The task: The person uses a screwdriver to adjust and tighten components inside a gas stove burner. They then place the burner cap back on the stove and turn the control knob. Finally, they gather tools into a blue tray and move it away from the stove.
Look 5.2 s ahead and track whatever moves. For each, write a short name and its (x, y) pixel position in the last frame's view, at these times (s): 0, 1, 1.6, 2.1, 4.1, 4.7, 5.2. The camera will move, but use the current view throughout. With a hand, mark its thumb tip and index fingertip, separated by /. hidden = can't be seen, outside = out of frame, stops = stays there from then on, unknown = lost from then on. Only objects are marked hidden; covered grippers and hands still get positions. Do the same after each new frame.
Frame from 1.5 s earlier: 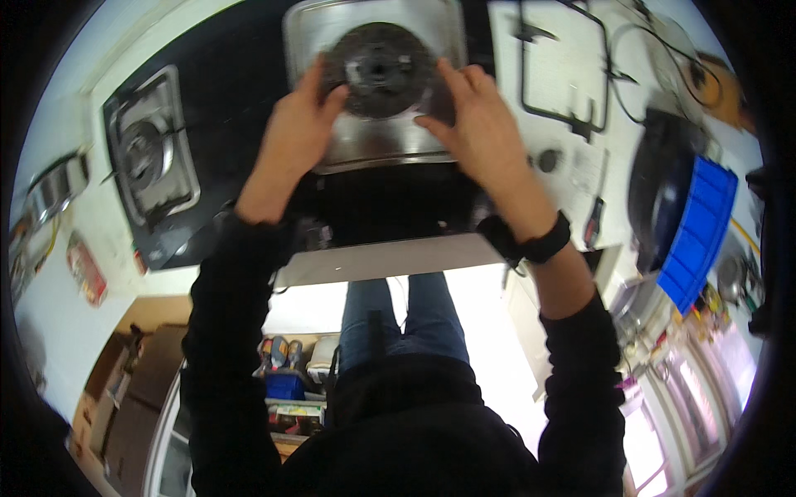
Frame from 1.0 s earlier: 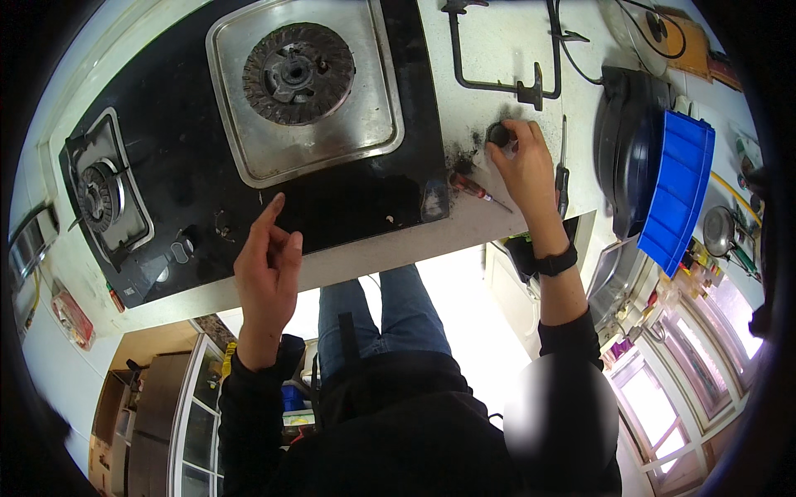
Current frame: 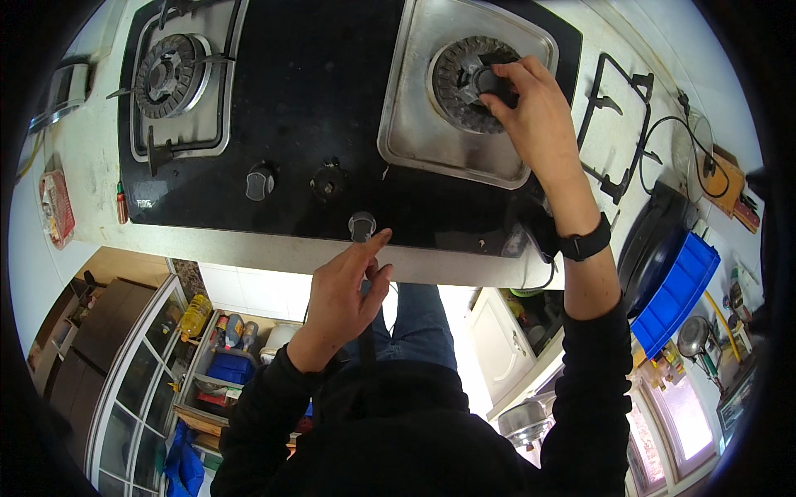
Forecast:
stove control knob: (362, 226) (359, 215) (336, 187) (335, 186) (333, 186) (338, 179) (338, 177)
left hand: (388, 272)/(387, 232) (344, 327)/(338, 304) (269, 317)/(265, 297) (270, 319)/(266, 297) (192, 344)/(189, 328) (187, 345)/(183, 331) (184, 341)/(180, 326)
right hand: (489, 99)/(499, 72) (364, 229)/(369, 201) (357, 204)/(358, 174) (358, 197)/(357, 167) (335, 190)/(356, 171) (337, 164)/(365, 169) (341, 163)/(368, 167)

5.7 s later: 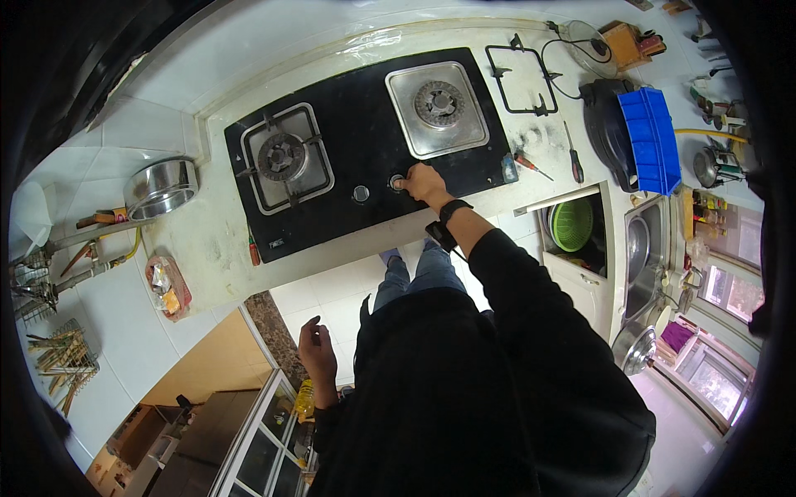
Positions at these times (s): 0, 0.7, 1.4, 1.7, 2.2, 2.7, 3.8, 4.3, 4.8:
black square pan support: (521, 80) (521, 80) (520, 80) (519, 80) (492, 103) (439, 105) stops
small red-handled screwdriver: (531, 166) (531, 166) (531, 166) (531, 166) (531, 166) (531, 166) (525, 165) (504, 213) (482, 199)
left hand: (321, 327)/(317, 318) (322, 320)/(318, 311) (377, 303)/(370, 296) (397, 307)/(388, 302) (397, 286)/(388, 279) (358, 326)/(351, 320) (389, 266)/(383, 258) (488, 227)/(480, 212) (473, 219)/(472, 231)
right hand: (397, 183)/(411, 186) (403, 174)/(412, 174) (520, 102)/(522, 106) (519, 95)/(516, 104) (498, 125)/(494, 138) (438, 134)/(439, 142) (526, 174)/(530, 164) (498, 225)/(496, 212) (557, 168)/(564, 166)

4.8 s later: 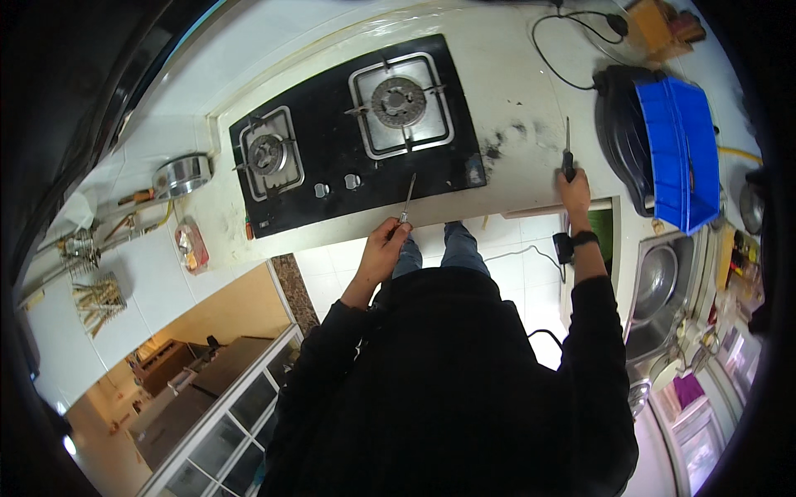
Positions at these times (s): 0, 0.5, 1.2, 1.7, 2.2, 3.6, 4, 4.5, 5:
small red-handled screwdriver: (405, 209) (409, 212) (720, 190) (708, 176) (699, 166) (293, 375) (252, 390) (206, 374) (178, 368)
long black-handled screwdriver: (568, 158) (422, 221) (704, 181) (673, 147) (700, 167) (302, 349) (259, 363) (207, 350) (176, 347)
blue plastic tray: (679, 152) (679, 152) (679, 152) (679, 152) (682, 146) (298, 349) (269, 373) (220, 358) (187, 355)
left hand: (405, 226)/(406, 238) (417, 221)/(427, 221) (699, 183)/(688, 186) (672, 150)/(662, 154) (670, 171)/(647, 148) (323, 387)/(309, 383) (299, 397)/(295, 396) (238, 378)/(239, 376) (200, 372)/(202, 371)
right hand: (559, 172)/(572, 171) (421, 246)/(433, 221) (650, 265)/(657, 259) (681, 242)/(685, 236) (704, 192)/(700, 184) (345, 314)/(334, 308) (265, 338)/(262, 334) (207, 334)/(207, 331) (176, 332)/(177, 330)

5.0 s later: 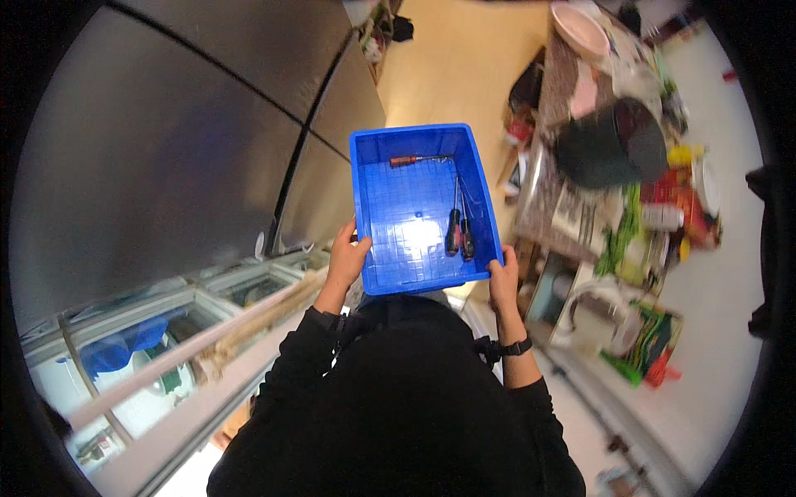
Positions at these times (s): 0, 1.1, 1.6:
small red-handled screwdriver: (410, 160) outside outside
long black-handled screwdriver: (466, 231) outside outside
blue plastic tray: (423, 209) outside outside
left hand: (365, 238)/(364, 222) outside outside
right hand: (491, 263)/(491, 249) outside outside

